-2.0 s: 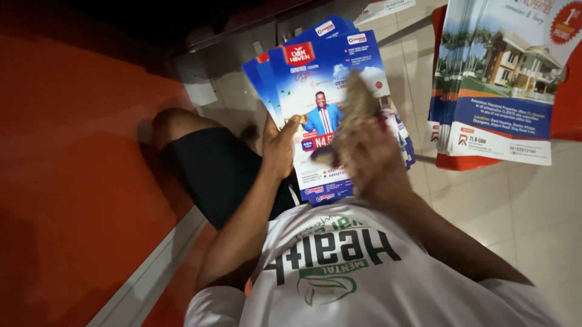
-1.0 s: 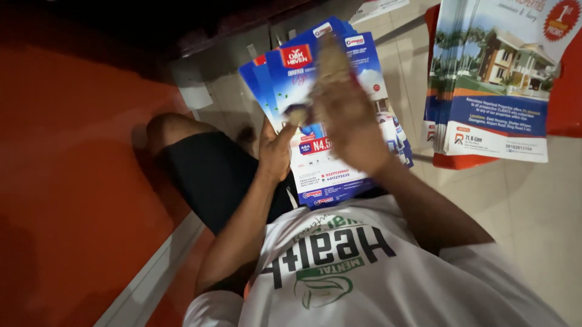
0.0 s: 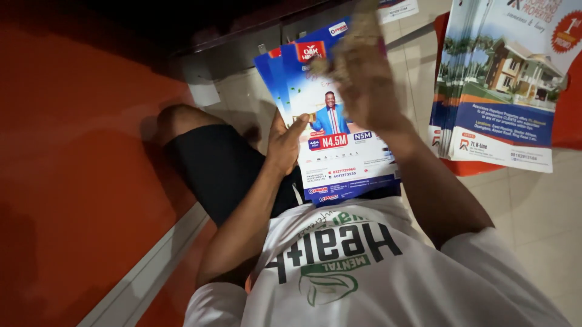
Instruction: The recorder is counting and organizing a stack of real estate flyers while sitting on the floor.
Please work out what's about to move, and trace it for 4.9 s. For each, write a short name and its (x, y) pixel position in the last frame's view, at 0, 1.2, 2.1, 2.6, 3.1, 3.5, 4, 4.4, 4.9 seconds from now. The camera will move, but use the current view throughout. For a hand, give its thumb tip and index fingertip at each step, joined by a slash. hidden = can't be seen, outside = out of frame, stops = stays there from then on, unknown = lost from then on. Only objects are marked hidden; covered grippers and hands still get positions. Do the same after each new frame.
stack of blue Oak Haven flyers: (329, 114) (336, 113) (331, 127) (344, 125) (341, 114) (346, 106) (348, 109) (350, 106) (349, 99)
crumpled brownish cloth: (350, 45) (421, 146) (451, 138) (428, 52) outside (375, 6) (366, 11) (352, 13) (355, 8)
blue Oak Haven flyer: (344, 111) (347, 115) (370, 100) (355, 7) outside outside outside outside hidden
blue Oak Haven flyer: hidden hidden hidden (353, 124) (345, 114) (351, 108) (352, 109) (352, 104) (350, 97)
left hand: (305, 116)/(304, 101) (307, 120)/(302, 105) (307, 123)/(299, 102) (312, 124)/(305, 110) (309, 120)/(302, 103) (313, 115)/(305, 96) (314, 116)/(305, 98) (314, 113)/(306, 96) (314, 107)/(305, 91)
right hand: (339, 84)/(345, 53) (418, 124)/(412, 127) (430, 116)/(431, 115) (410, 17)/(415, 20) (398, 0)/outside outside outside outside outside

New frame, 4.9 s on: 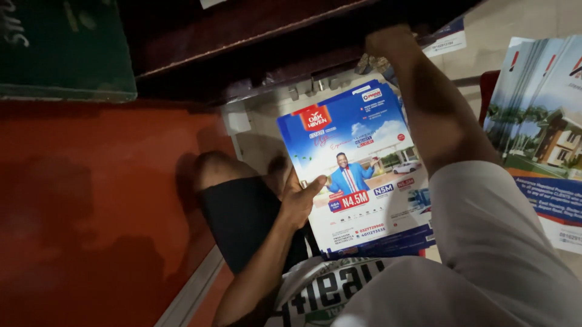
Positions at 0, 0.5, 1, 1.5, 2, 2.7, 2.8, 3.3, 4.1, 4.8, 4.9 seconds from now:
stack of blue Oak Haven flyers: (358, 169) (359, 168) (357, 169) (359, 176) (347, 184) (344, 184) (347, 183) (350, 181) stops
crumpled brownish cloth: (373, 64) (373, 60) (370, 60) (437, 96) (360, 205) (363, 177) (340, 203) (305, 177) (342, 144) (347, 220) (316, 254)
blue Oak Haven flyer: (359, 167) (359, 165) (358, 167) (359, 174) (357, 193) (348, 183) (349, 181) (350, 177) (348, 174) stops
right hand: (374, 48)/(375, 40) (361, 41)/(364, 33) (372, 40)/(374, 33) (454, 97)/(448, 79) (378, 228)/(373, 216) (362, 191)/(365, 171) (345, 210)/(345, 190) (315, 183)/(306, 168) (344, 159)/(339, 145) (354, 232)/(349, 213) (330, 254)/(325, 240)

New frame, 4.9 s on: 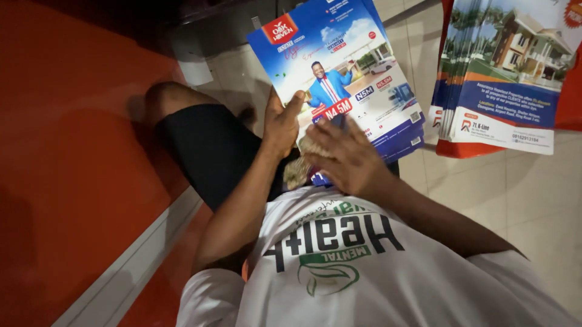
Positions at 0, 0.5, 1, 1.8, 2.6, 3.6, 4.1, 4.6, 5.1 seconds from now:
stack of blue Oak Haven flyers: (336, 89) (332, 92) (335, 89) (332, 92) (332, 105) (332, 102) (336, 93) (339, 92) (341, 90)
crumpled brownish cloth: (307, 159) (407, 81) (326, 120) (419, 103) (430, 125) hidden hidden outside outside
blue Oak Haven flyer: (335, 82) (332, 85) (333, 83) (331, 86) (347, 79) hidden hidden outside outside
blue Oak Haven flyer: hidden hidden hidden hidden hidden (332, 97) (335, 91) (337, 90) (339, 87)
right hand: (322, 158)/(316, 142) (403, 104)/(407, 90) (332, 132)/(323, 110) (425, 95)/(425, 85) (414, 112)/(420, 111) unknown

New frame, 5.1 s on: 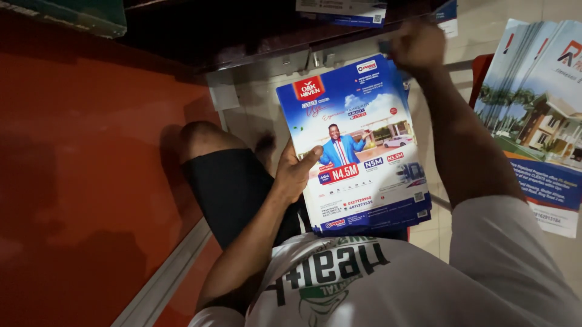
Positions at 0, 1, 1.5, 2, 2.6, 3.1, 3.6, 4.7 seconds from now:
stack of blue Oak Haven flyers: (354, 145) (357, 144) (358, 141) (357, 142) (358, 145) (352, 156) (343, 154) (341, 151)
crumpled brownish cloth: (393, 47) (382, 44) (382, 39) (377, 43) (406, 30) (343, 137) (368, 142) (358, 100)
blue Oak Haven flyer: (352, 143) (356, 140) (357, 137) (356, 137) (356, 141) (350, 151) (341, 150) (342, 149)
left hand: (319, 150)/(317, 130) (322, 147)/(318, 129) (323, 145)/(319, 128) (322, 145)/(319, 129) (323, 148)/(320, 128) (322, 155)/(320, 136) (317, 158)/(317, 142) (315, 154)/(314, 135)
right hand: (394, 41)/(400, 41) (375, 38)/(380, 21) (377, 37)/(379, 22) (370, 33)/(376, 20) (420, 11)/outside (373, 168)/(369, 151) (377, 168)/(396, 151) (357, 142)/(353, 125)

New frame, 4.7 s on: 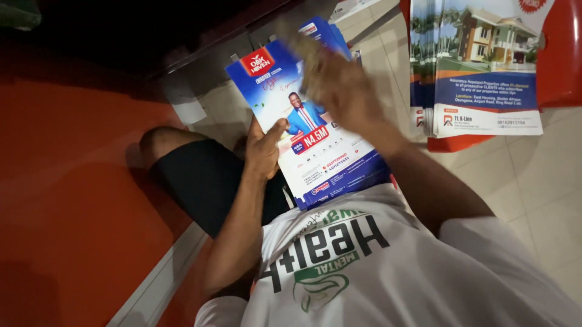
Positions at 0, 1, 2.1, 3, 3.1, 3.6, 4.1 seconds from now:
crumpled brownish cloth: (307, 53) (269, 91) (313, 120) (319, 81) (322, 129) (288, 55) (236, 67)
right hand: (318, 97)/(310, 80) (295, 122)/(276, 108) (327, 162)/(318, 143) (333, 127)/(324, 108) (340, 160)/(331, 143) (290, 74)/(280, 50) (259, 97)/(244, 77)

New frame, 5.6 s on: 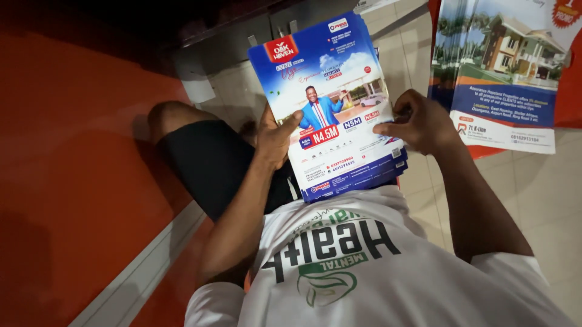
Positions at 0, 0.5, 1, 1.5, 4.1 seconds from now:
stack of blue Oak Haven flyers: (328, 107) (333, 106) (332, 111) (331, 123) (338, 96)
crumpled brownish cloth: (402, 118) (433, 141) (441, 136) (465, 121) hidden
blue Oak Haven flyer: (331, 104) (335, 102) (347, 97) (380, 64) hidden
right hand: (377, 131)/(399, 114) (392, 119)/(403, 122) (409, 115)/(420, 119) (440, 89)/(437, 87) unknown

